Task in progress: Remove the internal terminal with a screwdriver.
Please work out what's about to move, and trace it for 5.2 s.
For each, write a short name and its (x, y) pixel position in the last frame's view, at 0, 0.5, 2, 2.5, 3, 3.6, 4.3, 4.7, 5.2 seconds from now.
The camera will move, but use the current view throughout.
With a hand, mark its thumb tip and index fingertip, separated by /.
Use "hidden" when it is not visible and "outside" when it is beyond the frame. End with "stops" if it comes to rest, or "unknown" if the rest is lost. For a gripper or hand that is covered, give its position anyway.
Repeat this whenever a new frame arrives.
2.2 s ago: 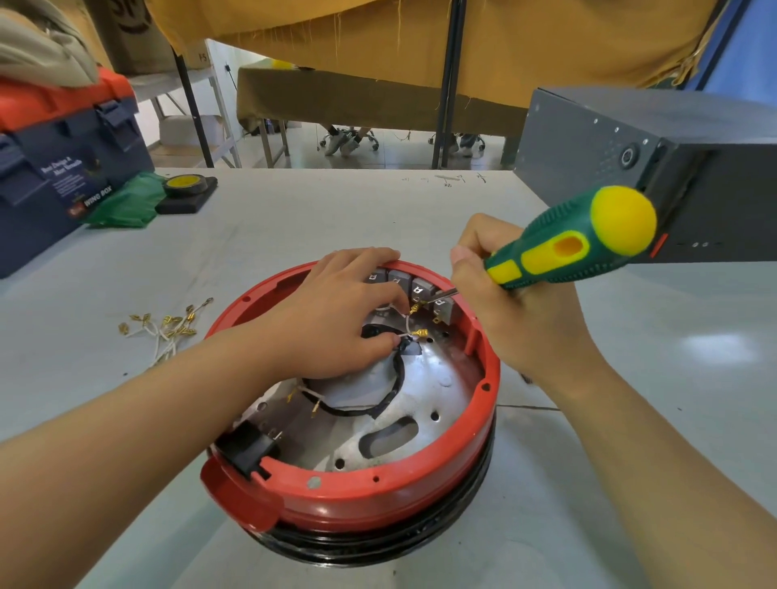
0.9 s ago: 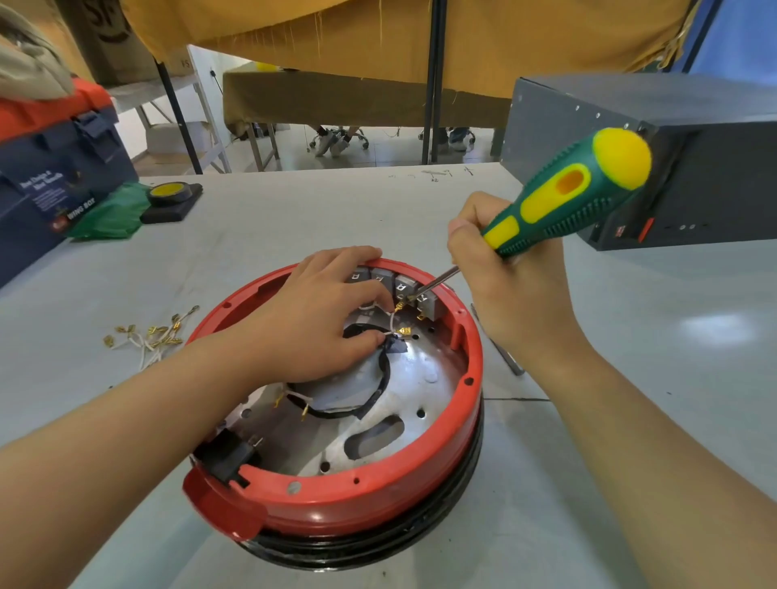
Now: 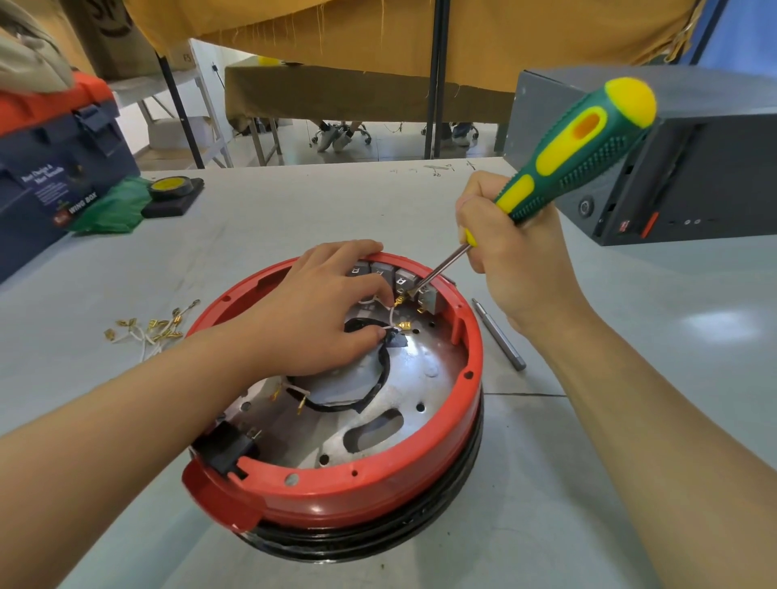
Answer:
green and yellow screwdriver: (552, 168) (538, 170) (514, 126) (525, 121) (535, 126) (558, 129) (573, 201) (550, 223) (553, 201)
right hand: (458, 209)/(464, 236) (449, 202)/(465, 240) (438, 183)/(459, 207) (446, 175)/(465, 205) (456, 175)/(468, 205) (459, 175)/(480, 214) (469, 214)/(487, 245) (446, 229)/(480, 254) (457, 217)/(490, 245)

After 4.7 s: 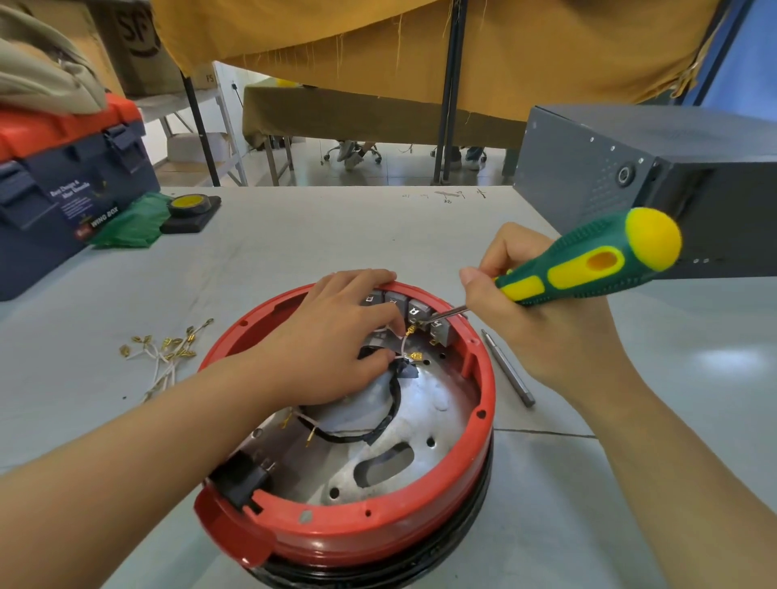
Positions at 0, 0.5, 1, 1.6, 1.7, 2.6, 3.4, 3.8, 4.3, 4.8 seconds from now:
green and yellow screwdriver: (565, 270) (567, 248) (588, 231) (580, 248) (572, 243) (583, 242) (562, 233) (567, 212) (578, 229) (574, 239)
right hand: (462, 268)/(495, 295) (473, 257)/(505, 286) (491, 250)/(527, 282) (486, 248)/(506, 288) (481, 247)/(509, 284) (475, 257)/(465, 293) (461, 249)/(461, 291) (467, 243)/(460, 284) (476, 249)/(466, 291) (472, 249)/(468, 291)

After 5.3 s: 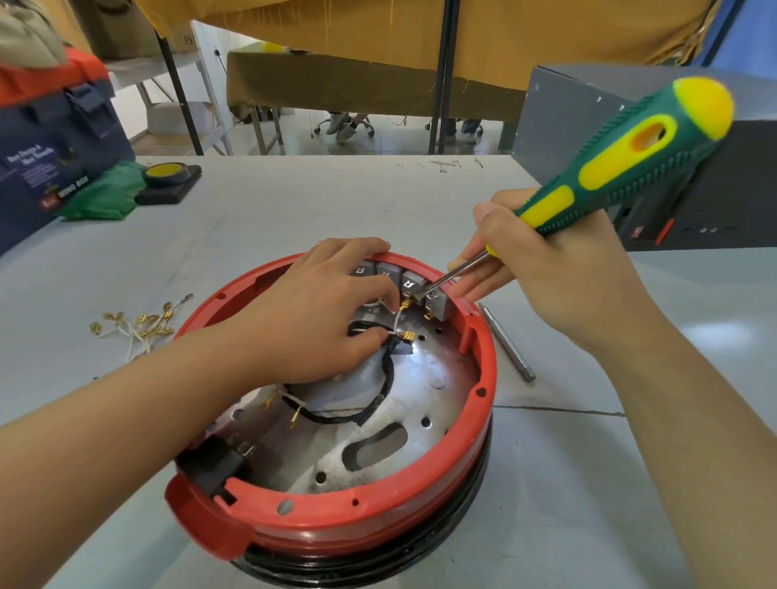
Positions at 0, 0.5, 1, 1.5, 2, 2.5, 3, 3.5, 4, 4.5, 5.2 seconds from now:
green and yellow screwdriver: (591, 182) (575, 192) (576, 182) (583, 196) (596, 181) (561, 183) (570, 165) (512, 177) (583, 153) (555, 161) (566, 145)
right hand: (472, 210)/(467, 259) (462, 220)/(458, 267) (477, 198)/(479, 258) (481, 202)/(485, 267) (494, 205)/(479, 258) (467, 202)/(471, 263) (468, 212)/(475, 246) (437, 208)/(456, 263) (484, 197)/(482, 254) (458, 194)/(469, 248) (461, 205)/(467, 246)

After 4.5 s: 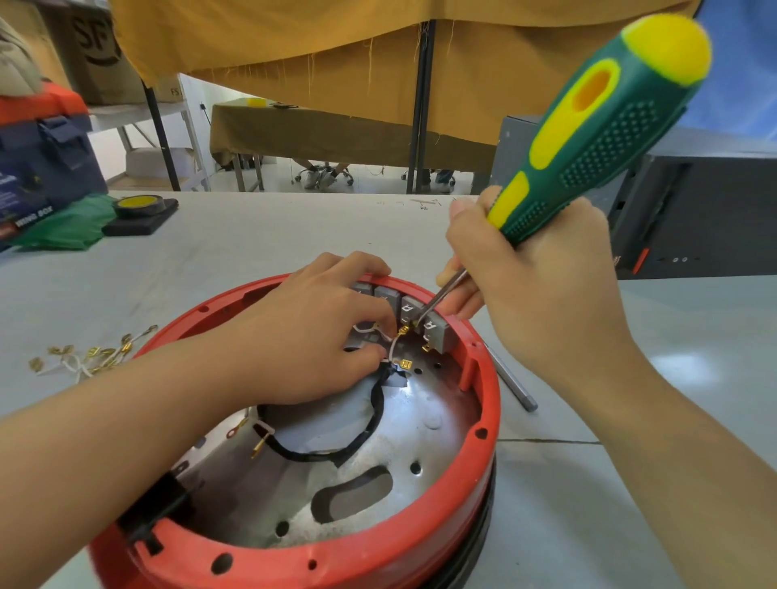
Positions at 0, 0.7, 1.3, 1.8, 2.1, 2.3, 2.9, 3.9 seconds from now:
green and yellow screwdriver: (552, 168) (562, 152) (578, 157) (559, 163) (552, 164) (563, 164) (587, 223) (601, 203)
right hand: (454, 203)/(465, 262) (456, 215)/(463, 260) (471, 220)/(476, 269) (458, 209)/(476, 259) (454, 208)/(470, 260) (461, 207)/(474, 261) (456, 246)/(482, 288) (483, 232)/(488, 275)

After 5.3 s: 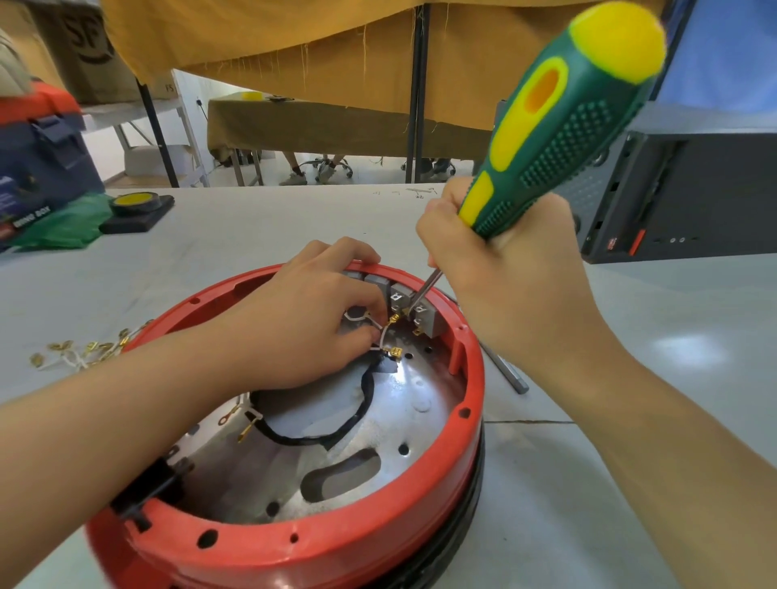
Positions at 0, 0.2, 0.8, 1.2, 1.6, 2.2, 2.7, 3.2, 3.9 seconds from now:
green and yellow screwdriver: (520, 168) (516, 161) (579, 184) (591, 179) (569, 189) (624, 168) (581, 170) (599, 172) (588, 220)
right hand: (429, 205)/(477, 254) (429, 203)/(471, 252) (467, 212)/(476, 264) (475, 216)/(477, 268) (462, 230)/(467, 277) (491, 203)/(490, 257) (465, 204)/(469, 256) (483, 209)/(483, 259) (445, 241)/(471, 274)

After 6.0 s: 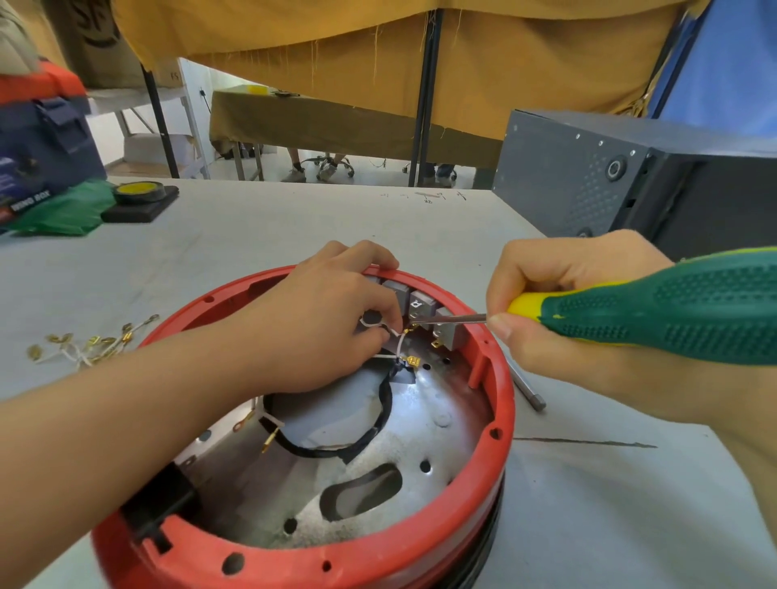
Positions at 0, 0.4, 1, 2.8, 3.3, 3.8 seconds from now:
green and yellow screwdriver: hidden (660, 344) (629, 261) (611, 209) (584, 200) (574, 212)
round red and black appliance base: (312, 425) (319, 424) (396, 429) (408, 425) stops
left hand: (402, 327)/(412, 333) (391, 328)/(410, 318) (367, 325)/(398, 260) (372, 339)/(395, 262) stops

